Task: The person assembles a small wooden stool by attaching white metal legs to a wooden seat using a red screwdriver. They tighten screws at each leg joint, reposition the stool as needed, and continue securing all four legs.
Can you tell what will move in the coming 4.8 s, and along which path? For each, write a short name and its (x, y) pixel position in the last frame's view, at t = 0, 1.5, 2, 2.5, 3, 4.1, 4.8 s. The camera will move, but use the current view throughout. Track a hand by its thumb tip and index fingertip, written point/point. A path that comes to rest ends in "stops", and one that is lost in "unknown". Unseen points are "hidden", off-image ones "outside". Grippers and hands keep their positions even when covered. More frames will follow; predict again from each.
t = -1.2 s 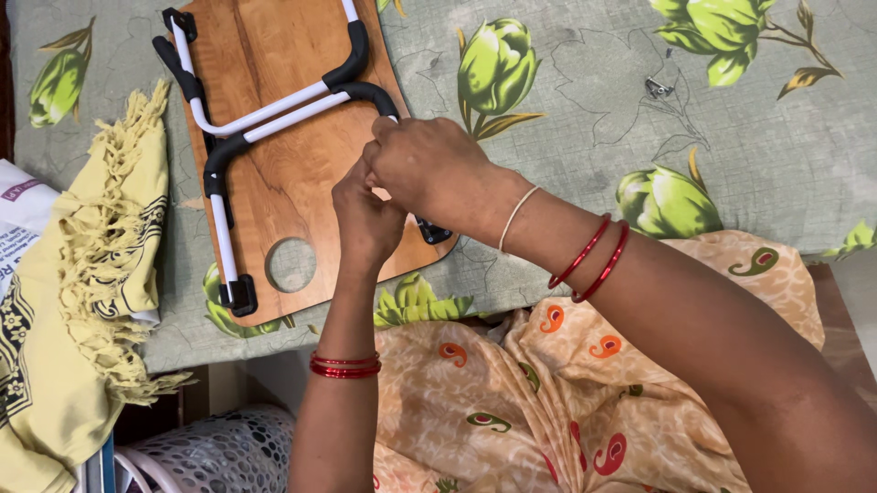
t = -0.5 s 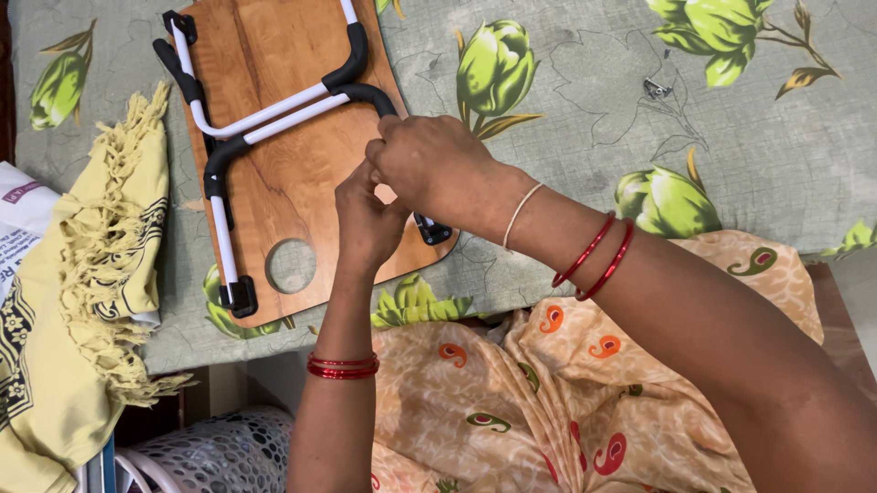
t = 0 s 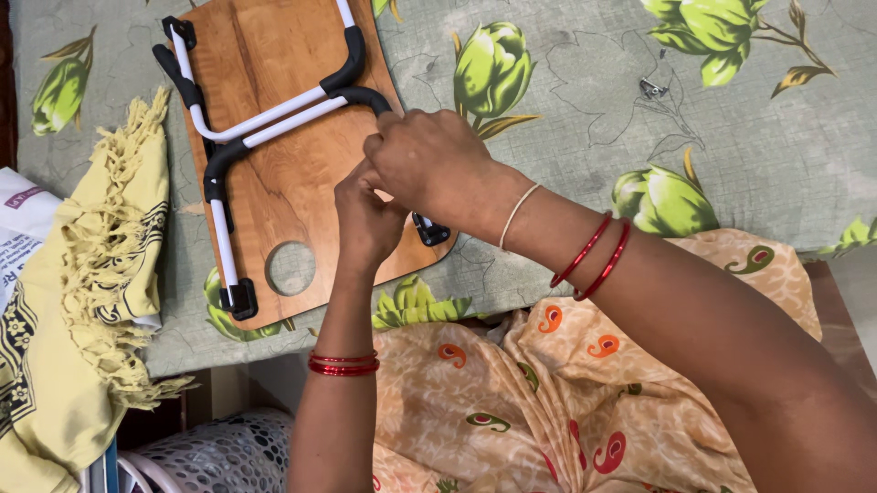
right hand: (381, 175)/(395, 163) (380, 175)/(403, 159) (380, 180)/(388, 158) (402, 191)/(388, 182) (402, 180)/(394, 167) (394, 183)/(383, 167) (378, 180)/(385, 161)

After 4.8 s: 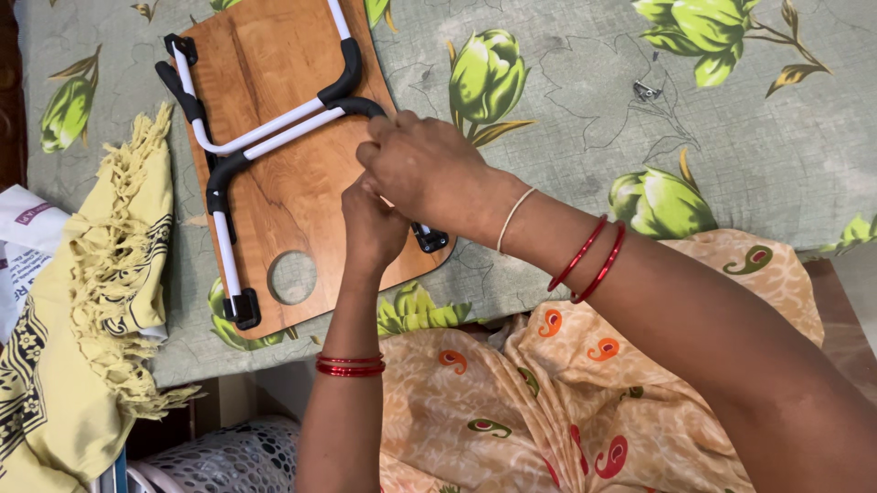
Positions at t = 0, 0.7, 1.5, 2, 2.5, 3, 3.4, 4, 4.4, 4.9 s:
red screwdriver: hidden hidden hidden hidden hidden hidden hidden (479, 156) (513, 169) (513, 175)
left hand: (413, 193)/(407, 179) (413, 197)/(410, 184) (411, 195)/(406, 186) (408, 197)/(408, 182) (413, 206)/(411, 184) (417, 196)/(408, 191) (416, 202)/(410, 178) (418, 202)/(408, 190) (443, 226)/(405, 209) (435, 261)/(413, 239)
right hand: (374, 188)/(382, 169) (378, 185)/(391, 164) (386, 182)/(388, 171) (386, 186)/(378, 174) (399, 198)/(387, 187) (394, 187)/(392, 175) (404, 193)/(393, 175) (482, 130)/(496, 138) (540, 142)/(543, 141) (536, 141)/(545, 134)

